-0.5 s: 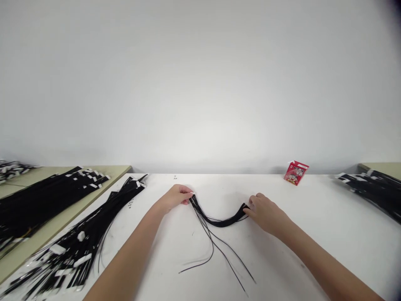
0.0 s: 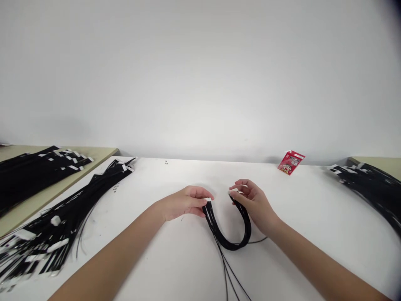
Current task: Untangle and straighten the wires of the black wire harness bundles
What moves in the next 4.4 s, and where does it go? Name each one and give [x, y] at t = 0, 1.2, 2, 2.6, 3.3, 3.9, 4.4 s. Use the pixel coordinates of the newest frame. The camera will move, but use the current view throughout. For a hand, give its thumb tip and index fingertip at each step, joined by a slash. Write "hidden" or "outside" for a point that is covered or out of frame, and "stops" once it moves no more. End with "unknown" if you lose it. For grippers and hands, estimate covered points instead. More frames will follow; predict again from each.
black wire harness with white connectors: [229, 238] [221, 187] [223, 196] [220, 200] [229, 232] [230, 233] [224, 233]
left hand: [211, 202]/[214, 200] [202, 176]/[204, 178] [202, 179]/[210, 180] [202, 177]/[203, 188] [220, 195]/[221, 206] [221, 195]/[215, 211] [216, 188]/[210, 204]
right hand: [232, 190]/[236, 187] [233, 194]/[234, 192] [236, 202]/[237, 203] [234, 210]/[233, 211] [229, 201]/[231, 211] [227, 200]/[230, 209] [227, 217]/[227, 211]

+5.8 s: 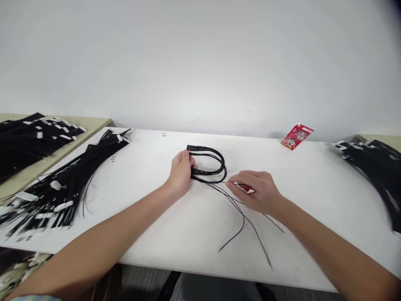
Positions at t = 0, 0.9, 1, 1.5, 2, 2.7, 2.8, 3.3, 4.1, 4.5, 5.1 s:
black wire harness with white connectors: [209, 169] [217, 177] [218, 177] [216, 173] [211, 170] [206, 164] [204, 163] [209, 164] [221, 178] [220, 176] [228, 175]
left hand: [188, 150]/[189, 160] [199, 155]/[202, 166] [198, 155]/[202, 165] [194, 152]/[195, 165] [188, 152]/[189, 162] [186, 151]/[186, 159] [184, 150]/[183, 158] [187, 150]/[185, 161] [198, 159]/[199, 169] [195, 152]/[202, 161] [209, 153]/[212, 168]
right hand: [231, 184]/[232, 188] [223, 189]/[231, 173] [227, 192]/[230, 171] [232, 193]/[233, 166] [230, 182]/[234, 160] [238, 181]/[237, 159] [246, 174]/[247, 153] [237, 167]/[231, 165] [223, 175]/[230, 186] [224, 176]/[232, 185] [230, 169]/[235, 178]

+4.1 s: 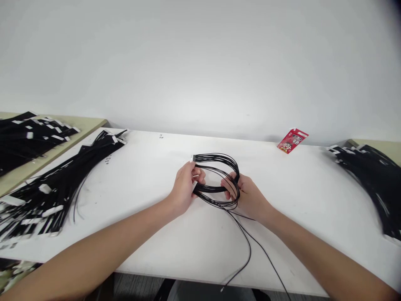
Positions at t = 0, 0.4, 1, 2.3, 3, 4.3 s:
black wire harness with white connectors: [218, 182] [217, 180] [225, 179] [227, 175] [230, 176] [228, 182]
left hand: [195, 163]/[196, 173] [192, 155]/[199, 165] [206, 157]/[209, 172] [206, 161]/[203, 177] [206, 161]/[208, 178] [196, 160]/[198, 181]
right hand: [220, 179]/[227, 190] [221, 180]/[229, 189] [227, 173]/[232, 183] [218, 194]/[215, 195] [222, 192]/[216, 192] [222, 194]/[217, 193]

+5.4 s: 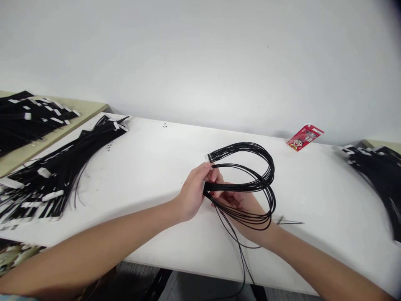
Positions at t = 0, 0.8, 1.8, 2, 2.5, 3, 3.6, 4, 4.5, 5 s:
black wire harness with white connectors: [242, 186] [247, 187] [231, 167] [231, 169] [233, 167] [236, 181] [237, 194] [238, 195] [237, 200] [236, 201]
left hand: [211, 161]/[211, 183] [215, 163]/[213, 185] [200, 150]/[201, 170] [201, 151]/[202, 170] [201, 151]/[204, 169] [211, 155]/[216, 172] [220, 168]/[223, 192] [224, 172]/[224, 196] [224, 171]/[221, 197] [224, 171]/[219, 197]
right hand: [213, 197]/[213, 201] [216, 189]/[221, 200] [276, 180]/[275, 182] [279, 187]/[275, 192] [327, 163]/[312, 163] [308, 169]/[298, 153] [244, 179]/[239, 182] [243, 180]/[238, 183] [248, 184]/[236, 180] [248, 184]/[233, 179]

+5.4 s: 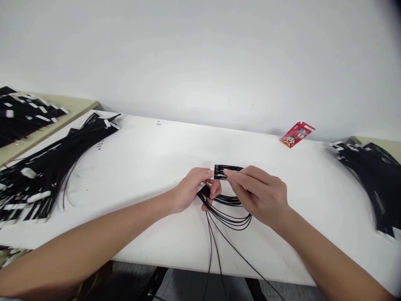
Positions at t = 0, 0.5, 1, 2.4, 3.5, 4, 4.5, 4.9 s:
black wire harness with white connectors: [228, 199] [224, 184] [222, 174] [222, 164] [226, 173] [216, 163] [224, 176] [223, 177]
left hand: [217, 170]/[212, 193] [203, 157]/[200, 178] [196, 154]/[196, 172] [196, 154]/[196, 174] [197, 156]/[196, 175] [187, 152]/[187, 168] [197, 157]/[196, 174] [199, 157]/[199, 174]
right hand: [237, 181]/[226, 175] [239, 165]/[238, 163] [231, 172]/[238, 177] [219, 190]/[217, 187] [278, 148]/[270, 139] [282, 138]/[281, 155] [304, 135]/[290, 153] [276, 149]/[266, 144]

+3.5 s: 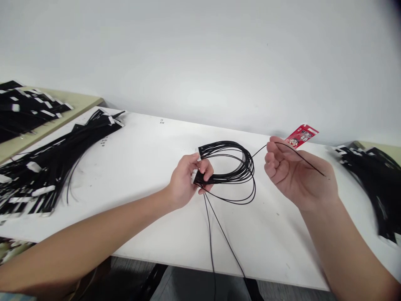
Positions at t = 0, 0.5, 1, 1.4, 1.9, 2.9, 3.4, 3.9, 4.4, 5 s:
black wire harness with white connectors: [229, 173] [219, 162] [228, 175] [227, 176] [229, 188] [231, 181] [230, 184] [227, 186] stops
left hand: [201, 155]/[200, 173] [191, 151]/[191, 167] [201, 156]/[200, 173] [203, 156]/[202, 173] [214, 169]/[209, 187] [209, 160]/[206, 178] [212, 166]/[209, 184] [215, 169]/[208, 187] [215, 172]/[207, 188] [216, 174]/[210, 191]
right hand: [283, 150]/[274, 140] [287, 139]/[285, 156] [309, 137]/[295, 154] [281, 150]/[271, 145] [244, 175]/[241, 178] [281, 144]/[267, 140] [264, 169]/[264, 154] [243, 182]/[230, 173] [240, 183]/[234, 183] [241, 182]/[237, 183]

